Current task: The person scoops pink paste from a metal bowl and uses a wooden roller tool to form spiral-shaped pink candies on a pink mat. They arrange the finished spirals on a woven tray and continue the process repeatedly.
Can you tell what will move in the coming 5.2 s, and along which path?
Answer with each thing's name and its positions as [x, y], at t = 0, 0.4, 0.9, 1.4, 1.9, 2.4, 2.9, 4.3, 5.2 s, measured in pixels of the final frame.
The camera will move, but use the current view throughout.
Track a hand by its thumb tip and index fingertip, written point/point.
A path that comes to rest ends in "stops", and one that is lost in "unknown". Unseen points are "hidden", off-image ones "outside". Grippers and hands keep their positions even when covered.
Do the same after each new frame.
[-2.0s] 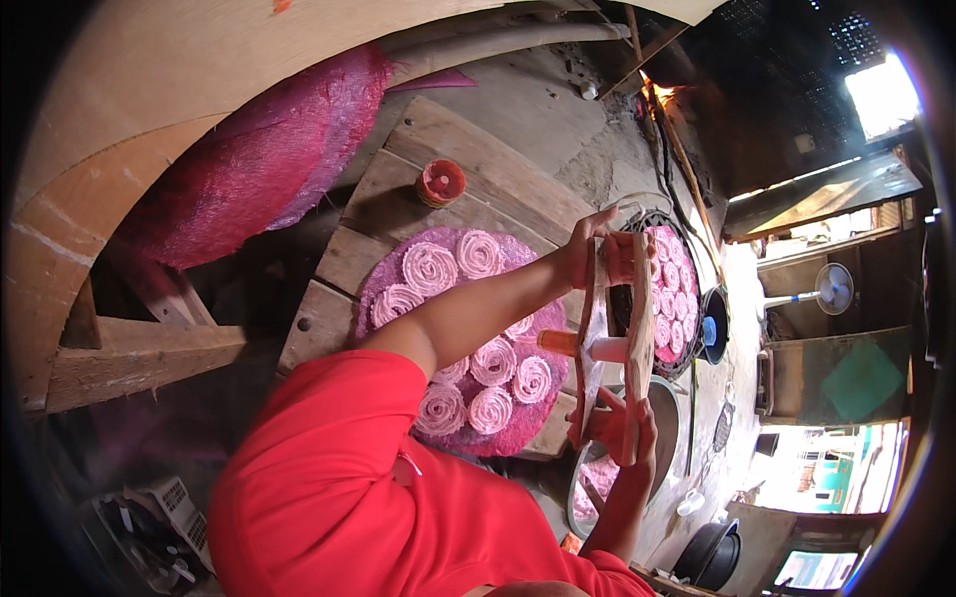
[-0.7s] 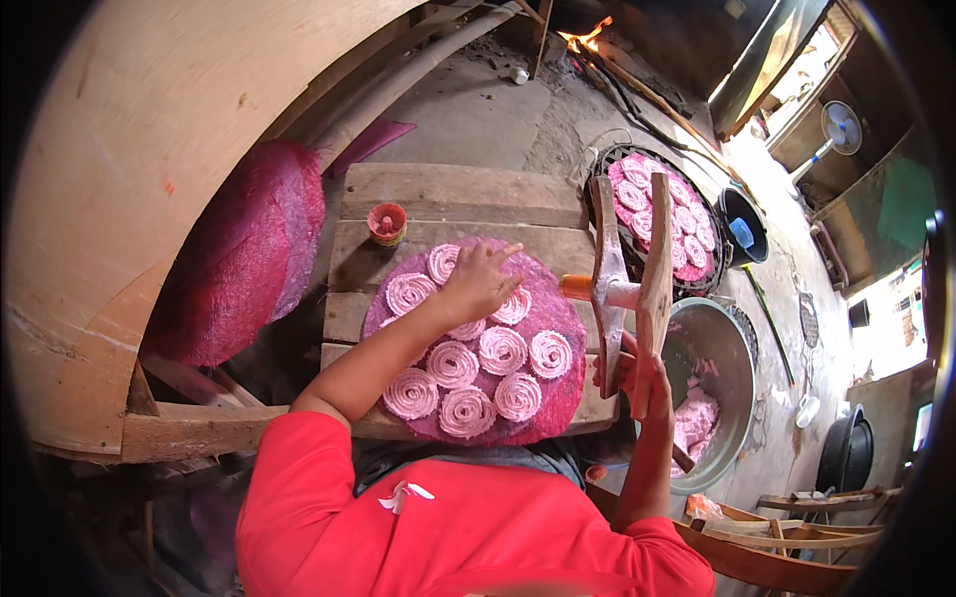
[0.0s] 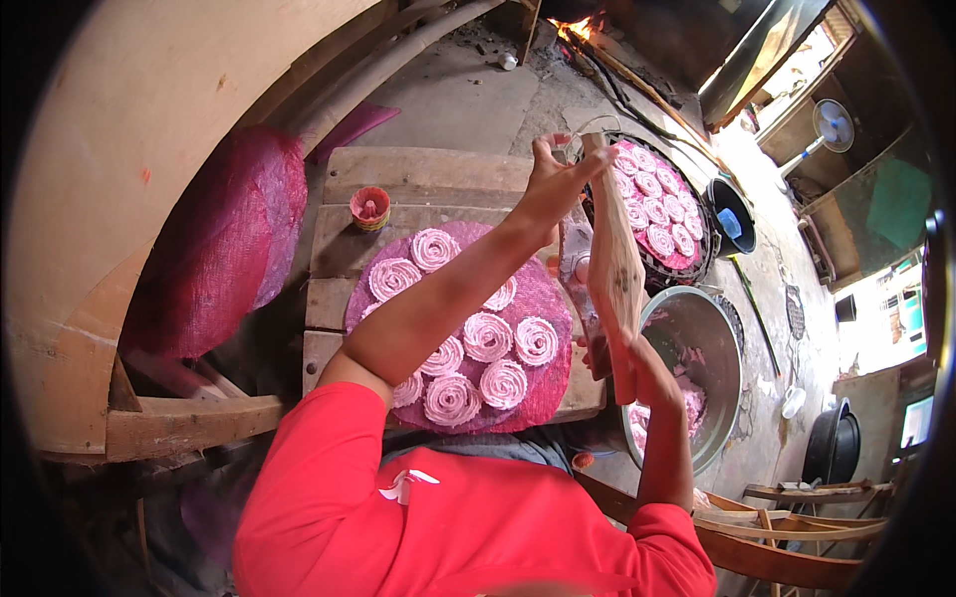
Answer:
wooden press handle with orange barrel: [580, 276] [564, 275] [585, 271] [582, 262] [569, 256] [590, 257] [532, 207] [494, 199] [525, 220]
wooden press handle with white plunger: [615, 269] [592, 255] [613, 246] [607, 243] [602, 244] [622, 252] [570, 208] [519, 189] [553, 210]
left hand: [611, 154]/[561, 140] [566, 165]/[536, 175] [582, 149]/[550, 161] [584, 149]/[549, 153] [536, 222]/[532, 254] [530, 286]/[521, 283] [542, 101]/[484, 96] [476, 100]/[440, 108] [475, 205]/[478, 234]
right hand: [621, 330]/[591, 340] [619, 294]/[591, 313] [635, 290]/[617, 325] [629, 289]/[612, 321] [620, 289]/[592, 307] [635, 292]/[601, 306] [601, 262]/[578, 282] [553, 211]/[548, 254] [581, 233]/[555, 261]

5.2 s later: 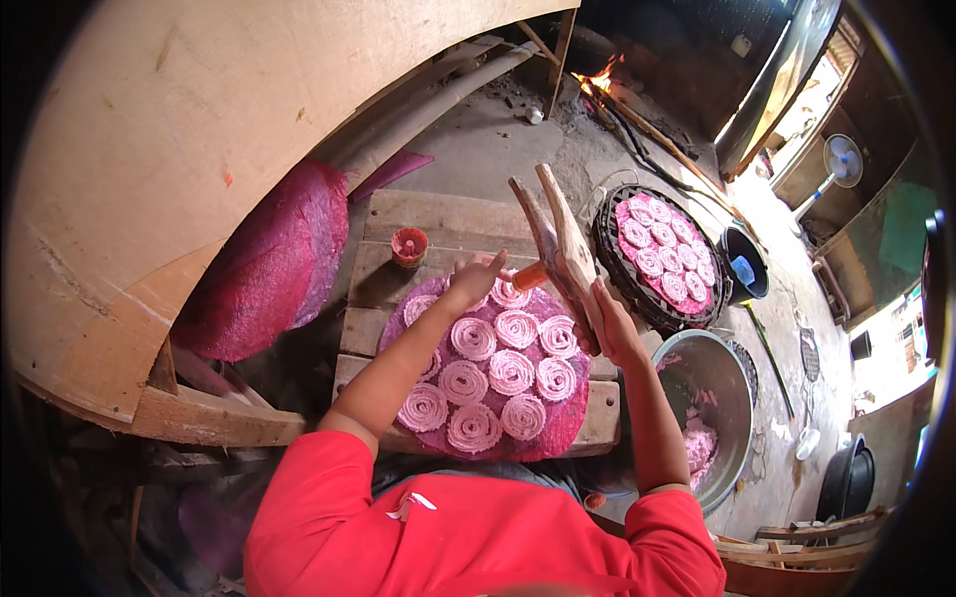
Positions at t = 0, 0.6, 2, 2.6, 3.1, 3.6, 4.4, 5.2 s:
wooden press handle with orange barrel: [550, 266] [557, 268] [570, 255] [578, 262] stops
wooden press handle with white plunger: [575, 257] [581, 256] [556, 261] [563, 268] stops
small red plastic cup: [409, 243] [409, 243] [409, 243] [409, 243] [409, 243] [409, 243] [550, 196] [694, 217]
small green plastic cup: hidden hidden hidden hidden hidden hidden [531, 203] [621, 207]
left hand: [504, 251]/[505, 279] [507, 255]/[503, 275] [453, 299]/[463, 285] [362, 337]/[364, 325] [355, 334]/[346, 331] [365, 269]/[353, 255] [389, 277]/[385, 258] [368, 281]/[362, 261]
right hand: [600, 278]/[576, 304] [603, 285]/[578, 308] [573, 310]/[583, 297] [556, 334]/[556, 328] [562, 330]/[570, 326] [488, 265]/[487, 261] [552, 200]/[548, 202] [688, 216]/[698, 228]

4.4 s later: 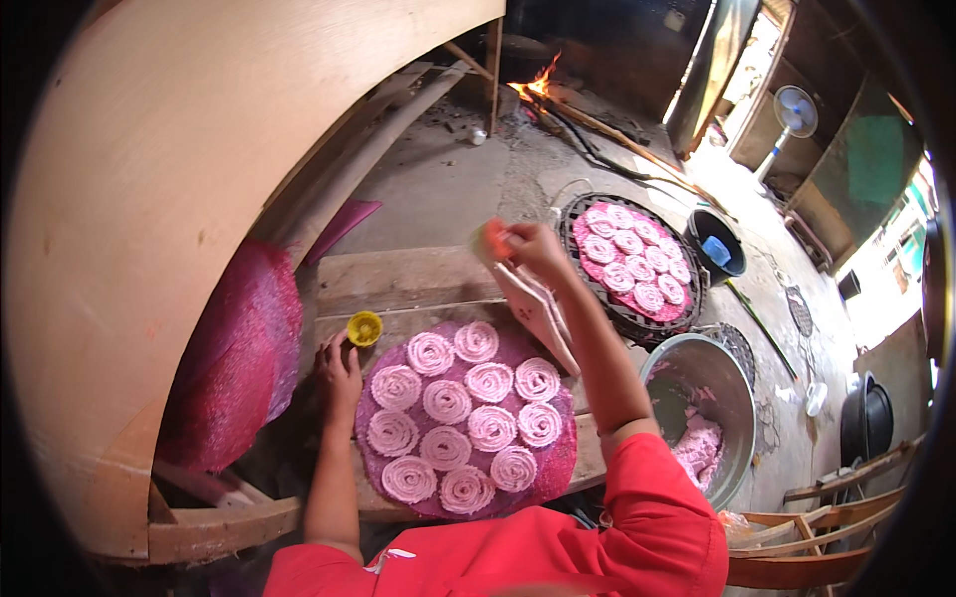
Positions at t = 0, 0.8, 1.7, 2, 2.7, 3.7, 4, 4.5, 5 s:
small red plastic cup: [497, 237] [657, 213] [669, 312] [668, 310] [668, 310] [668, 310] [668, 310] hidden hidden
small green plastic cup: [481, 245] [578, 224] [578, 224] [578, 224] [578, 224] [578, 224] [578, 224] hidden hidden
small olive-yellow plastic cup: hidden [648, 219] [665, 228] [665, 228] [665, 228] [665, 228] hidden hidden hidden
dark woven bamboo tray: hidden hidden hidden [736, 451] [736, 451] [801, 310] [678, 256] [635, 257] [635, 259]
left hand: [351, 350]/[343, 332] [332, 357]/[322, 339] [333, 349]/[324, 331] [321, 345]/[313, 326] [252, 393]/[243, 374] [252, 410]/[241, 395] [276, 400]/[267, 385] [285, 425]/[282, 413] [292, 422]/[292, 412]
right hand: [502, 237]/[499, 239] [650, 212]/[663, 222] [674, 307]/[679, 307] [739, 329]/[739, 331] [707, 487]/[700, 496] [806, 374]/[801, 368] [723, 312]/[713, 304] [687, 305]/[677, 297] [687, 306]/[676, 310]

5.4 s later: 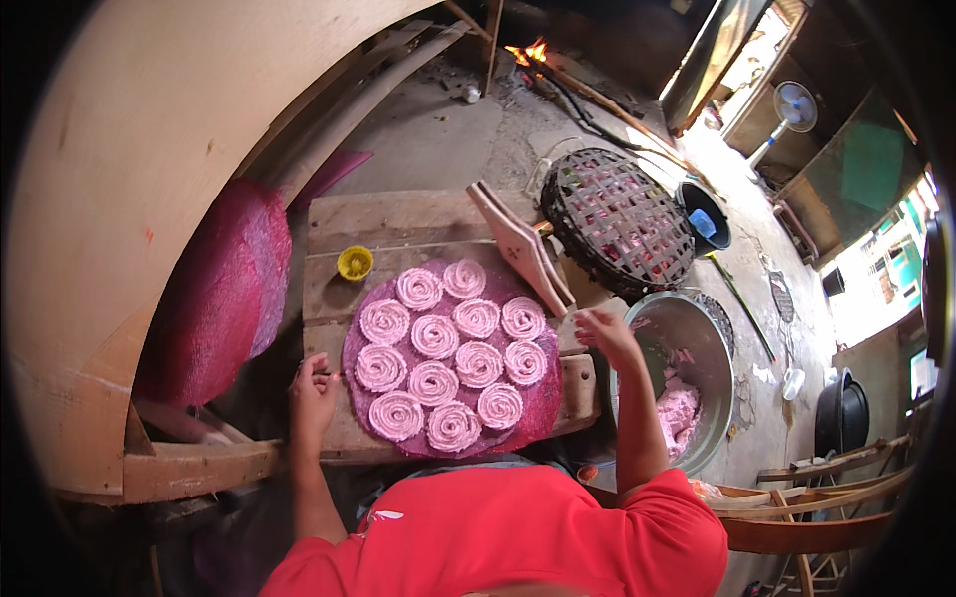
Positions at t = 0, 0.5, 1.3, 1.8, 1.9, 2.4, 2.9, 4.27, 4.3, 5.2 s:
purple mesh mat with pink spirals: [451, 357] [451, 357] [498, 325] [631, 212] [629, 210] [616, 216] [625, 212] stops
small yellow plastic cup: [356, 263] [356, 263] [356, 263] [356, 263] [356, 263] [356, 263] [355, 264] [665, 205] stops
left hand: [332, 376]/[321, 357] [356, 382]/[345, 368] [396, 280]/[389, 284] [576, 162]/[569, 163] [578, 164]/[572, 164] [527, 218]/[527, 201] [436, 305]/[434, 289] [435, 308]/[434, 296] [434, 307]/[435, 295] [420, 294]/[421, 283]
right hand: [586, 310]/[577, 316] [556, 329]/[563, 330] [610, 257]/[609, 261] [707, 209]/[704, 214] [701, 209]/[700, 216] [683, 234]/[686, 235] [366, 252]/[365, 242] [672, 206]/[675, 211] [673, 206]/[676, 210] [681, 452]/[675, 458]

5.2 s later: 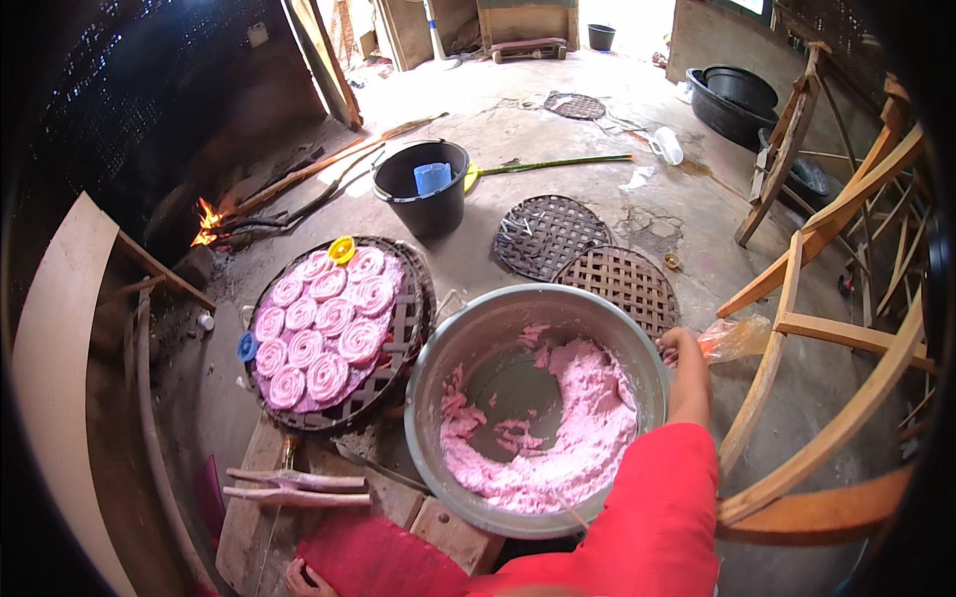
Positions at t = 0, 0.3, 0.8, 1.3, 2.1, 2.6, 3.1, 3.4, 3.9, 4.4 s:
wooden press handle with orange barrel: [294, 479] [294, 479] [294, 479] [294, 479] [294, 479] [294, 479] [301, 439] [271, 468] outside outside
wooden press handle with white plunger: [293, 497] [293, 497] [293, 497] [293, 497] [293, 497] [293, 497] [302, 456] [270, 483] outside outside
brown woven bamboo trays: [615, 296] [615, 296] [622, 292] [561, 134] outside outside outside stops
left hand: [308, 569]/[300, 561] [304, 572]/[296, 564] [306, 569]/[298, 560] [310, 567]/[304, 561] outside outside [392, 580]/[353, 561] [345, 571]/[299, 551] outside outside
right hand: [656, 338]/[659, 347] [648, 348]/[638, 358] [668, 317]/[665, 315] [658, 179]/[653, 166] [240, 535]/[226, 502] [310, 547]/[292, 527] [362, 472]/[348, 442] [328, 505]/[326, 482] [354, 581]/[388, 571] outside

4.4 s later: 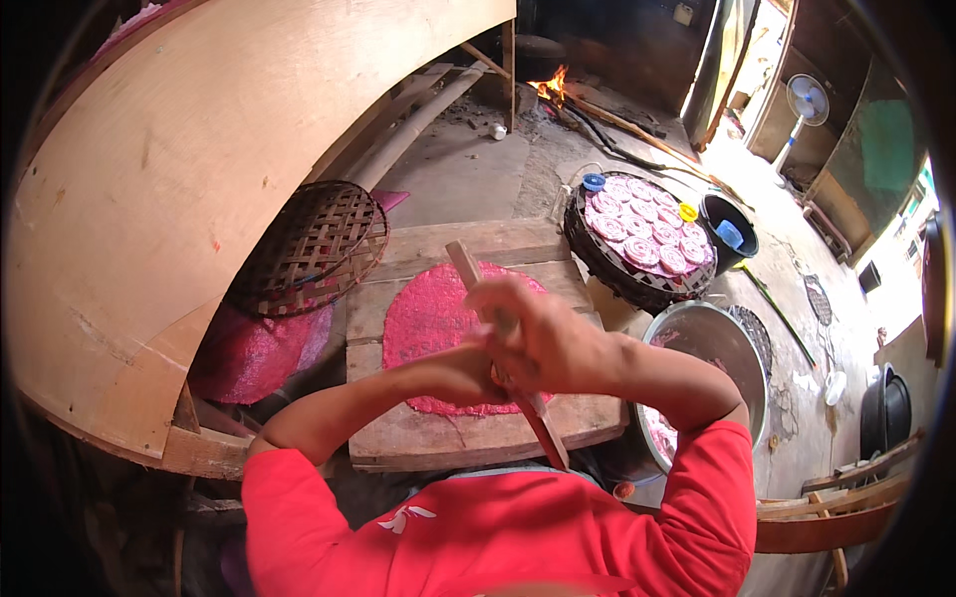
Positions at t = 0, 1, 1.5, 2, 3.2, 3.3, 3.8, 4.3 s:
wooden press handle with orange barrel: [511, 373] [444, 248] [408, 268] [393, 248] [396, 284] [413, 282] [463, 300] [495, 189]
small orange-red plastic cup: hidden [628, 484] [628, 484] [628, 484] [633, 436] [678, 324] [665, 279] hidden
left hand: [520, 392]/[530, 385] [491, 271]/[471, 234] [441, 282]/[443, 263] [427, 262]/[442, 247] [438, 287]/[423, 255] [465, 292]/[434, 247] [501, 298]/[478, 273] [486, 194]/[486, 192]
right hand: [481, 346]/[470, 305] [680, 454]/[679, 457] [703, 449]/[700, 454] [680, 444]/[684, 448] [647, 437]/[644, 440] [696, 340]/[686, 337] [669, 233]/[675, 236] [436, 425]/[434, 430]

